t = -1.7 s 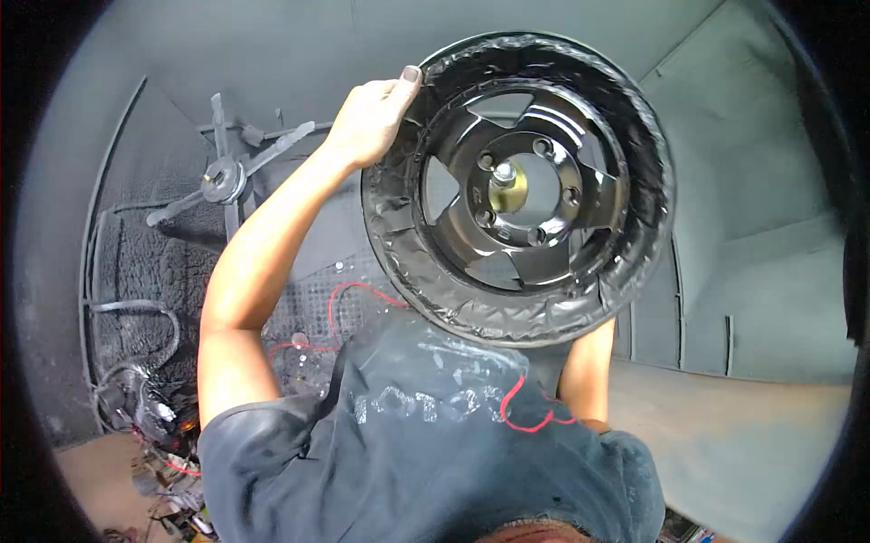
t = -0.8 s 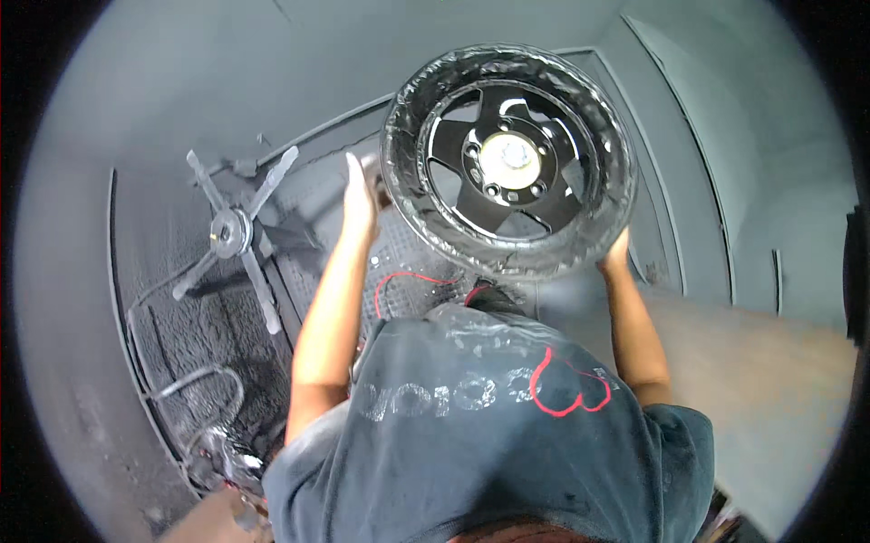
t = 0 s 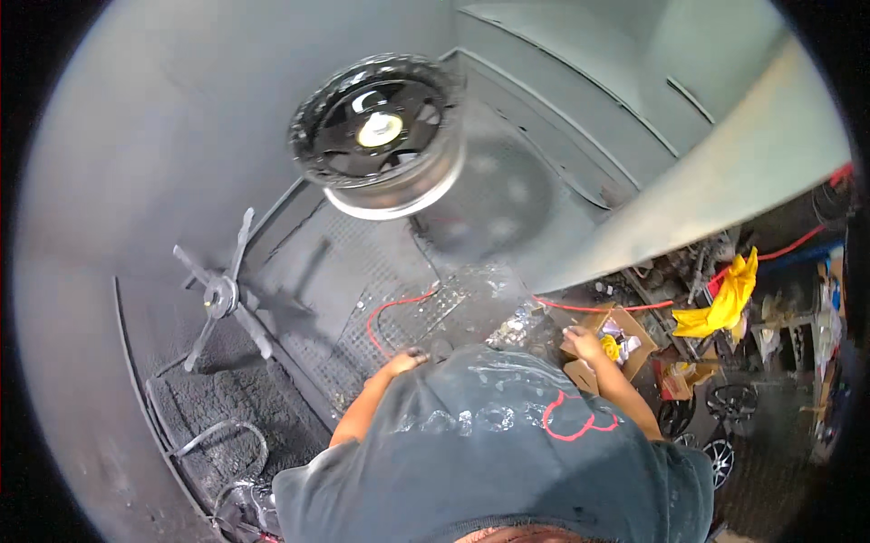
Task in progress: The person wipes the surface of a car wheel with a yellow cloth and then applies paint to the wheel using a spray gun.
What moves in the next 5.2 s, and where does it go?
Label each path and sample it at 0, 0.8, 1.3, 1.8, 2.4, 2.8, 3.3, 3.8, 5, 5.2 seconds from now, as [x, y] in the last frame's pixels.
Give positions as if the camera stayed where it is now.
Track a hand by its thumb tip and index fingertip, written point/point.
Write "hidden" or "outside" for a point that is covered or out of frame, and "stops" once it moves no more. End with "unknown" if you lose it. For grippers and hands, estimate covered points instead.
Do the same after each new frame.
black car wheel: [379, 136] [379, 136] [379, 136] [379, 136] [379, 136] [379, 136] [388, 123] [398, 130] [413, 132] [420, 136]
yellow cloth: [725, 303] [731, 300] [722, 306] [535, 316] [409, 244] [361, 121] [343, 70] [340, 79] [320, 102] [321, 104]
left hand: [427, 358]/[425, 351] [482, 384]/[478, 373] [572, 327]/[566, 310] [546, 314]/[555, 294] [489, 324]/[497, 268] [454, 243]/[452, 218] [414, 182]/[406, 171] [396, 177]/[387, 166] [365, 182]/[368, 170] [381, 208]/[387, 187]
right hand: [564, 328]/[562, 333] [723, 298]/[723, 298] [715, 298]/[712, 295] [598, 309]/[601, 286] [587, 211]/[539, 177] [440, 131]/[445, 126] [419, 173]/[403, 168] [442, 159]/[428, 161] [394, 185]/[387, 172] [391, 186]/[401, 175]

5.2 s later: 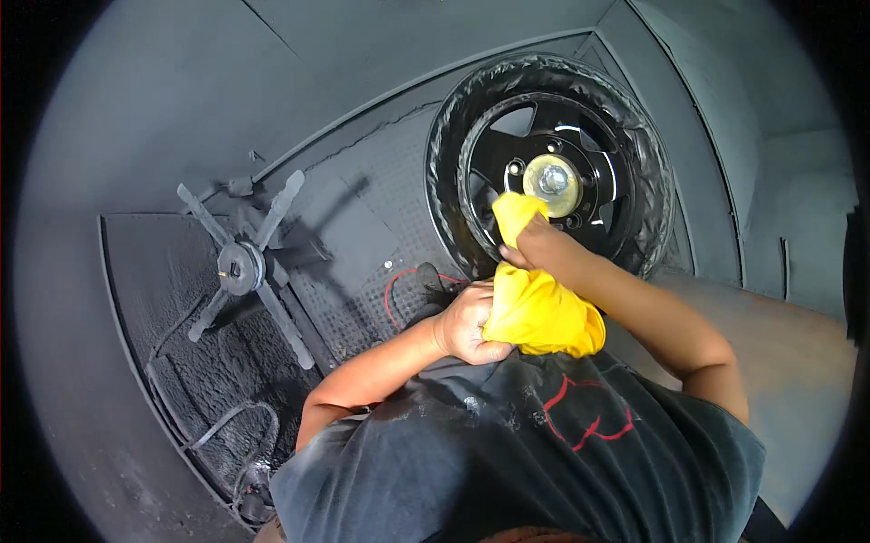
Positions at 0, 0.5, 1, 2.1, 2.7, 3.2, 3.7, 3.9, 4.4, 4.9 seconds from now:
black car wheel: [549, 179] [555, 192] [571, 212] [572, 247] [581, 237] [578, 266] [577, 264] [577, 271] [574, 268] [563, 250]
yellow cloth: [538, 297] [510, 293] [536, 346] [521, 365] [526, 332] [514, 371] [511, 354] [553, 418] [615, 407] [606, 365]
left hand: [511, 343]/[527, 319] [474, 302]/[487, 275] [499, 394]/[519, 376] [494, 425]/[511, 412] [505, 384]/[523, 364] [483, 400]/[497, 386] [490, 394]/[505, 371] [500, 480]/[532, 473] [572, 490]/[597, 474] [599, 454]/[617, 428]
right hand: [501, 253]/[511, 229] [497, 276]/[480, 244] [501, 282]/[520, 278] [493, 299]/[504, 289] [504, 223]/[514, 215] [497, 315]/[493, 316] [511, 305]/[519, 290] [575, 344]/[562, 324] [625, 299]/[610, 269] [587, 261]/[577, 244]

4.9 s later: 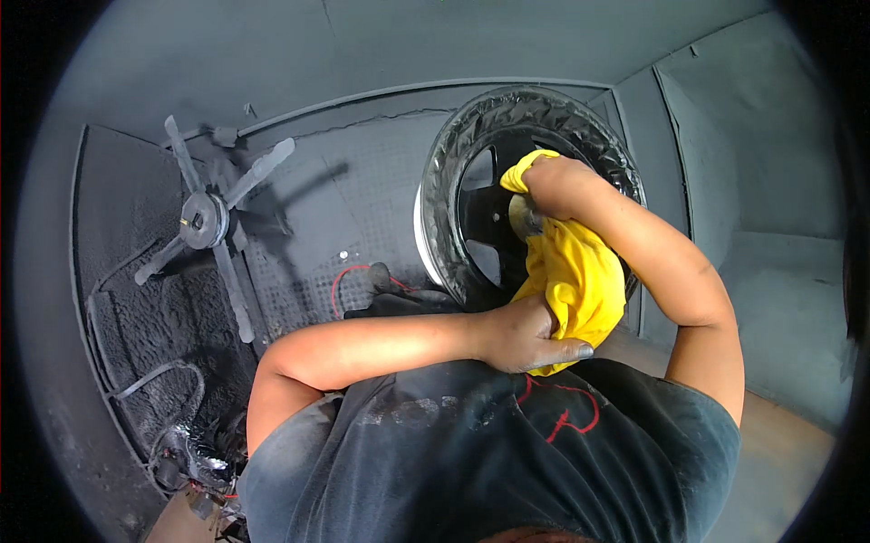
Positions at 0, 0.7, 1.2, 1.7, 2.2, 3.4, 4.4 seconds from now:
yellow cloth: [574, 278] [604, 328] [589, 334] [589, 338] [593, 334] [578, 346] [588, 339]
left hand: [585, 353]/[598, 328] [589, 397]/[605, 384] [586, 412]/[600, 397] [587, 405]/[601, 392] [590, 397]/[603, 384] [556, 386]/[581, 365] [565, 382]/[585, 364]
right hand: [547, 198]/[538, 188] [587, 263]/[588, 261] [501, 285]/[509, 272] [496, 283]/[510, 274] [528, 274]/[531, 265] [551, 307]/[562, 296] [533, 290]/[538, 281]

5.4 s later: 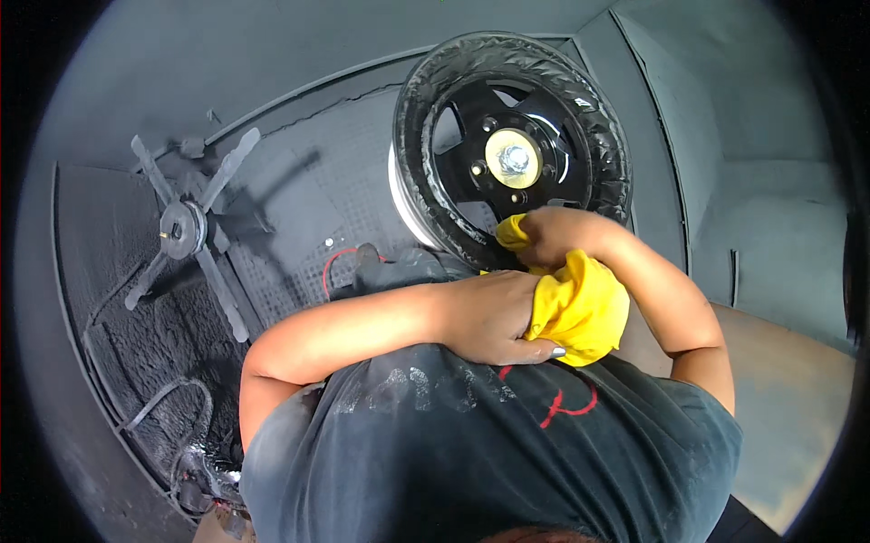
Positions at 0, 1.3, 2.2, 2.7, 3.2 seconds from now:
yellow cloth: [579, 304] [584, 307] [584, 313] [573, 321] [569, 311]
left hand: [552, 356]/[577, 329] [555, 355]/[576, 332] [555, 361]/[575, 335] [559, 365]/[574, 343] [555, 363]/[567, 343]
right hand: [534, 258]/[538, 243] [537, 255]/[539, 247] [562, 253]/[569, 241] [516, 267]/[521, 258] [480, 255]/[488, 248]

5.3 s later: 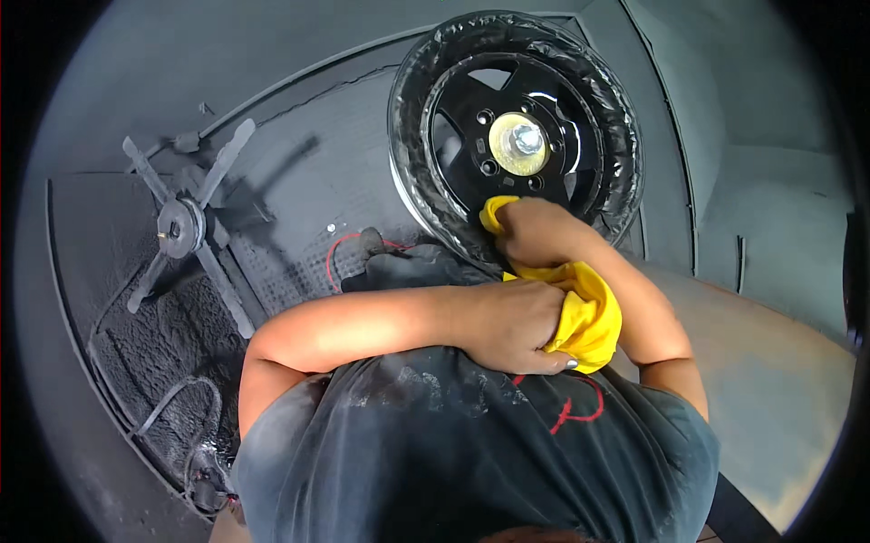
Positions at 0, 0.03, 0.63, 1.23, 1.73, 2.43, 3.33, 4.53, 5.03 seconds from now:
yellow cloth: [585, 310] [585, 307] [587, 296] [609, 299] [607, 310] [602, 294] [593, 298] [585, 297] [589, 281]
left hand: [562, 362]/[582, 340] [563, 361]/[583, 338] [575, 350]/[594, 324] [582, 365]/[599, 339] [583, 366]/[602, 343] [571, 343]/[596, 318] [572, 350]/[587, 325] [574, 345]/[586, 322] [581, 330]/[594, 310]
right hand: [503, 244]/[512, 235] [505, 241]/[514, 232] [486, 240]/[494, 233] [578, 229]/[576, 219] [538, 248]/[543, 240] [536, 243]/[540, 235] [545, 240]/[549, 232] [536, 226]/[533, 214] [513, 231]/[507, 204]

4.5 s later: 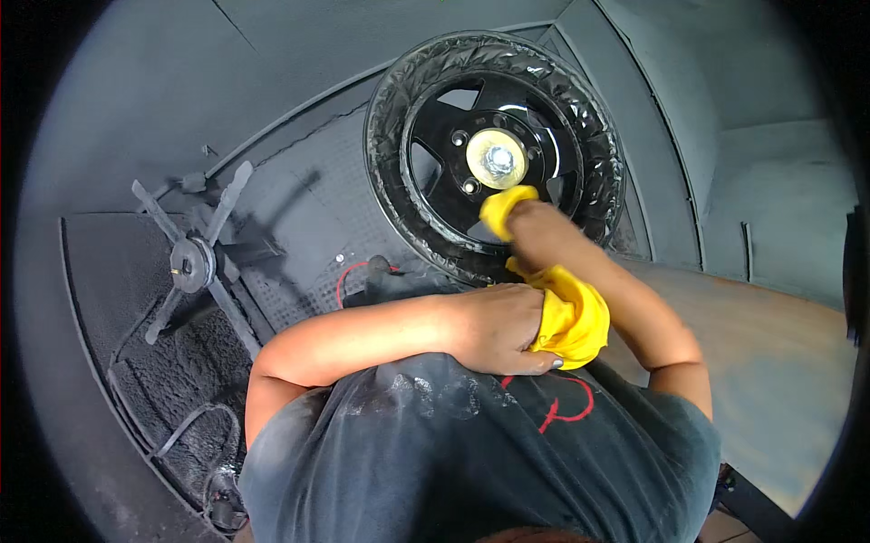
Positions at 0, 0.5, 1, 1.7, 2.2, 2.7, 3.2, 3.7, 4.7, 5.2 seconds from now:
black car wheel: [495, 157] [493, 155] [491, 155] [489, 160] [502, 175] [510, 200] [507, 195] [509, 187] [517, 231] [520, 232]
yellow cloth: [570, 311] [572, 295] [581, 288] [587, 293] [596, 315] [574, 347] [549, 339] [513, 290] [537, 368] [484, 332]
left hand: [551, 361]/[565, 337] [557, 346]/[571, 325] [559, 339]/[575, 317] [569, 335]/[580, 315] [581, 356]/[591, 333] [565, 389]/[577, 366] [525, 385]/[542, 365] [516, 363]/[534, 336] [536, 420]/[555, 405] [460, 360]/[476, 332]
right hand: [521, 244]/[517, 232] [498, 252]/[491, 225] [525, 247]/[512, 220] [505, 266]/[476, 249] [496, 257]/[476, 235] [511, 277]/[495, 258] [497, 272]/[482, 249] [455, 215]/[445, 203] [476, 296]/[471, 280] [462, 263]/[467, 250]

